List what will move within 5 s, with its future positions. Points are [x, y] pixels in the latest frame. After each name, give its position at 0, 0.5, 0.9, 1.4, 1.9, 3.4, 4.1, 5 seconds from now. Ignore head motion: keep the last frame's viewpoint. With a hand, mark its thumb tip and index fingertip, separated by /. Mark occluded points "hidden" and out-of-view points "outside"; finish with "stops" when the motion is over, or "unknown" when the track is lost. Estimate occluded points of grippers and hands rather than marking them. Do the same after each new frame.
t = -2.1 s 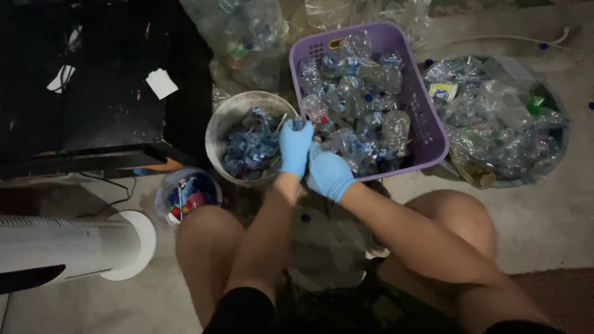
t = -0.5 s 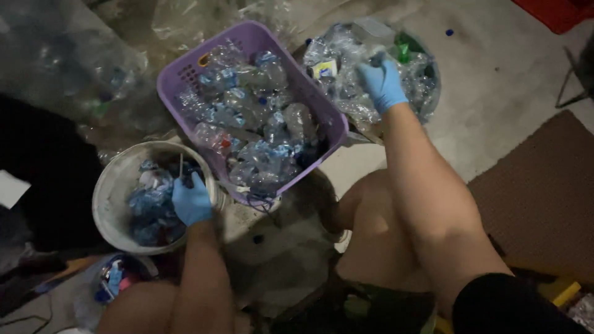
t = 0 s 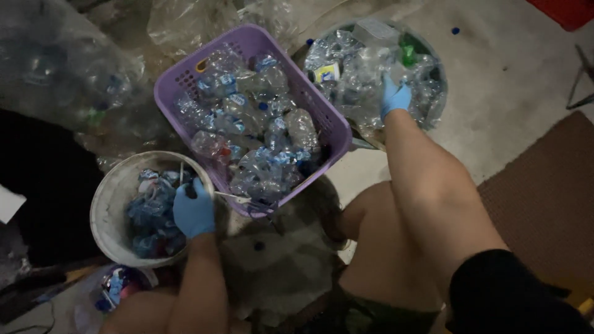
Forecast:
crushed clear plastic bottle: [392, 74] [367, 62] hidden hidden hidden hidden hidden hidden
clear bluish water bottle: hidden hidden hidden [272, 157] [272, 114] [214, 217] [170, 215] [145, 213]
blue Aqua bottle label: hidden hidden hidden hidden hidden [213, 212] [162, 204] [133, 205]
dark-handled scissors: [251, 204] [251, 204] [251, 204] [251, 204] [251, 204] [251, 204] [251, 204] [230, 200]
left hand: [196, 181]/[196, 187] [195, 181]/[196, 186] [196, 182]/[194, 184] [197, 183]/[197, 184] [200, 179]/[191, 181] [232, 228]/[222, 210] [168, 204]/[171, 197] [114, 209]/[139, 189]
right hand: [386, 71]/[400, 80] [360, 59]/[362, 55] [281, 135]/[288, 128] [267, 139]/[277, 141] [268, 99]/[273, 87] [198, 172]/[201, 159] [224, 179]/[221, 164] [226, 214]/[224, 202]

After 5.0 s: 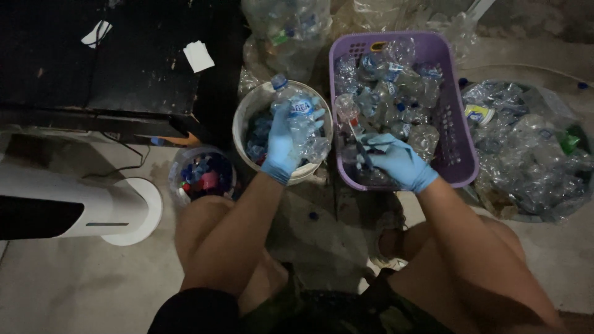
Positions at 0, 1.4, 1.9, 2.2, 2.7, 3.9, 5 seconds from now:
clear bluish water bottle: [302, 119] [295, 116] [311, 120] [341, 127] [352, 131] [372, 130] [350, 153]
blue Aqua bottle label: [299, 108] [290, 103] [309, 116] [335, 118] [345, 118] [300, 114] hidden
dark-handled scissors: [361, 151] [349, 165] hidden hidden hidden [353, 164] [353, 164]
left hand: [290, 101]/[309, 99] [282, 97]/[283, 98] [337, 114]/[312, 100] [349, 122]/[328, 108] [347, 129]/[341, 111] [297, 115]/[293, 112] [322, 113]/[369, 90]
right hand: [353, 159]/[354, 150] [356, 177]/[360, 179] [334, 162]/[341, 123] [360, 137]/[343, 125] [350, 133]/[363, 110] [355, 144]/[361, 126] [355, 166]/[328, 157]

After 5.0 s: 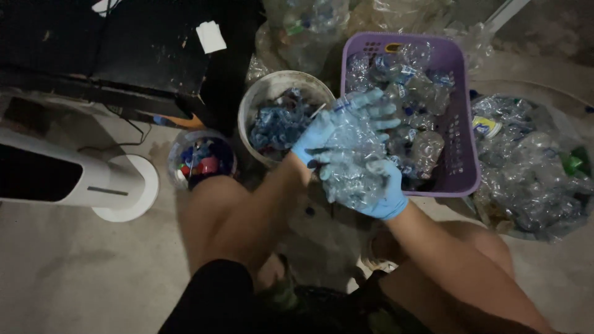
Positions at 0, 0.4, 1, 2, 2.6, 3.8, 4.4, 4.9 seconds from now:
clear bluish water bottle: [354, 153] [361, 148] [353, 134] [354, 141] [345, 136] [358, 119] [469, 89] [562, 157]
left hand: [331, 109]/[380, 91] [377, 99]/[385, 98] [374, 98]/[368, 92] [346, 92]/[376, 81] [356, 106]/[356, 110] [356, 84]/[350, 89] [330, 128]/[322, 122] [323, 123]/[314, 127]
right hand: [357, 167]/[331, 155] [365, 161]/[335, 153] [344, 154]/[344, 149] [361, 151]/[361, 166] [326, 156]/[332, 154] [350, 151]/[368, 134] [451, 107]/[460, 107] [551, 153]/[558, 156]

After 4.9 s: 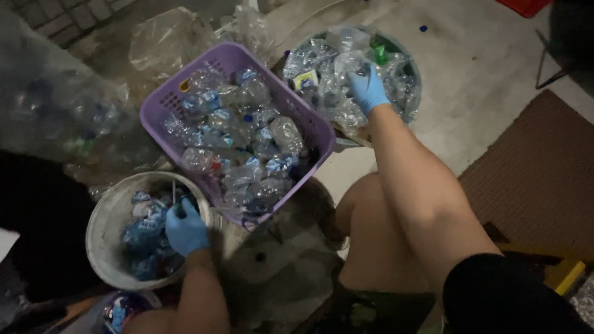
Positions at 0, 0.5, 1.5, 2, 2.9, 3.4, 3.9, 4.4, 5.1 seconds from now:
clear bluish water bottle: [355, 70] [367, 82] hidden hidden hidden hidden hidden hidden hidden
cloudy unlabelled plastic bottle: [288, 135] [288, 135] [284, 132] [284, 128] [202, 162] [191, 203] [203, 201] [205, 180] [199, 202]
left hand: [183, 201]/[182, 208] [187, 197]/[183, 203] [188, 196]/[188, 199] [193, 195]/[190, 198] [172, 164]/[160, 155] [138, 186]/[146, 173] [184, 171]/[190, 165] [204, 168]/[199, 169] [167, 182]/[176, 170]
right hand: [347, 73]/[353, 70] [368, 89]/[373, 92] [275, 116]/[280, 118] [277, 116]/[281, 115] [213, 167]/[220, 165] [217, 184]/[169, 236] [198, 219]/[184, 242] [207, 216]/[216, 215] [189, 240]/[202, 249]

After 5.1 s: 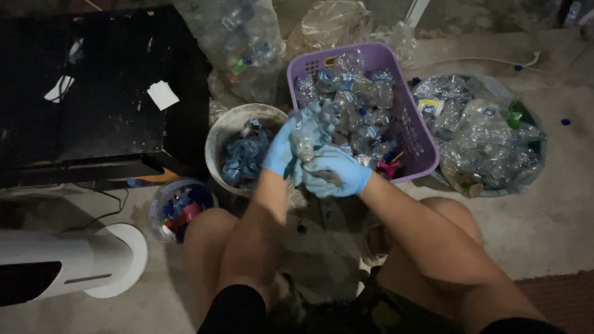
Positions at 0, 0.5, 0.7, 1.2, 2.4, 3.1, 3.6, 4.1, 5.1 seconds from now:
cloudy unlabelled plastic bottle: [309, 147] [303, 145] [303, 148] [302, 157] [522, 132] [514, 133] hidden hidden hidden
dented clear water bottle: hidden hidden hidden hidden hidden hidden hidden [365, 139] [363, 122]
left hand: [302, 117]/[311, 113] [306, 128]/[304, 130] [305, 135]/[301, 136] [302, 141]/[297, 143] [289, 141]/[284, 144] [294, 141]/[290, 145] [294, 141]/[293, 147] [291, 139]/[293, 143] [291, 139]/[285, 134]
right hand: [299, 165]/[303, 178] [297, 170]/[303, 171] [307, 171]/[308, 166] [310, 178]/[312, 174] [502, 128]/[510, 130] [506, 124]/[514, 123] [405, 115]/[413, 110] [374, 146]/[378, 143] [357, 122]/[362, 122]

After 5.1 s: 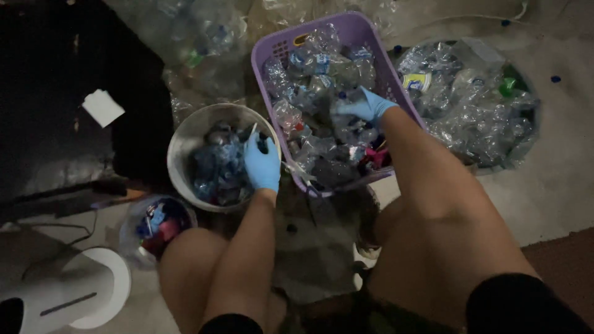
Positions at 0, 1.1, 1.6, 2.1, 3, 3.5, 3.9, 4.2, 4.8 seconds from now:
dented clear water bottle: [345, 113] [284, 147] [295, 151] [290, 152] [297, 143] [297, 149] [284, 160] [288, 152] [288, 140]
thin blue bottle label: hidden [278, 136] [285, 147] [270, 147] [234, 154] [218, 157] hidden hidden hidden
left hand: [267, 139]/[259, 134] [302, 138]/[271, 126] [275, 146]/[265, 137] [280, 145]/[270, 142] [218, 172]/[221, 176] [234, 160]/[213, 154] [269, 133]/[275, 119] [291, 129]/[290, 110] [307, 125]/[283, 114]
right hand: [339, 115]/[344, 113] [282, 183]/[286, 122] [283, 159]/[296, 148] [284, 169]/[290, 117] [294, 153]/[308, 103] [284, 160]/[291, 111] [284, 166]/[282, 154] [298, 161]/[290, 166] [283, 178]/[286, 166]

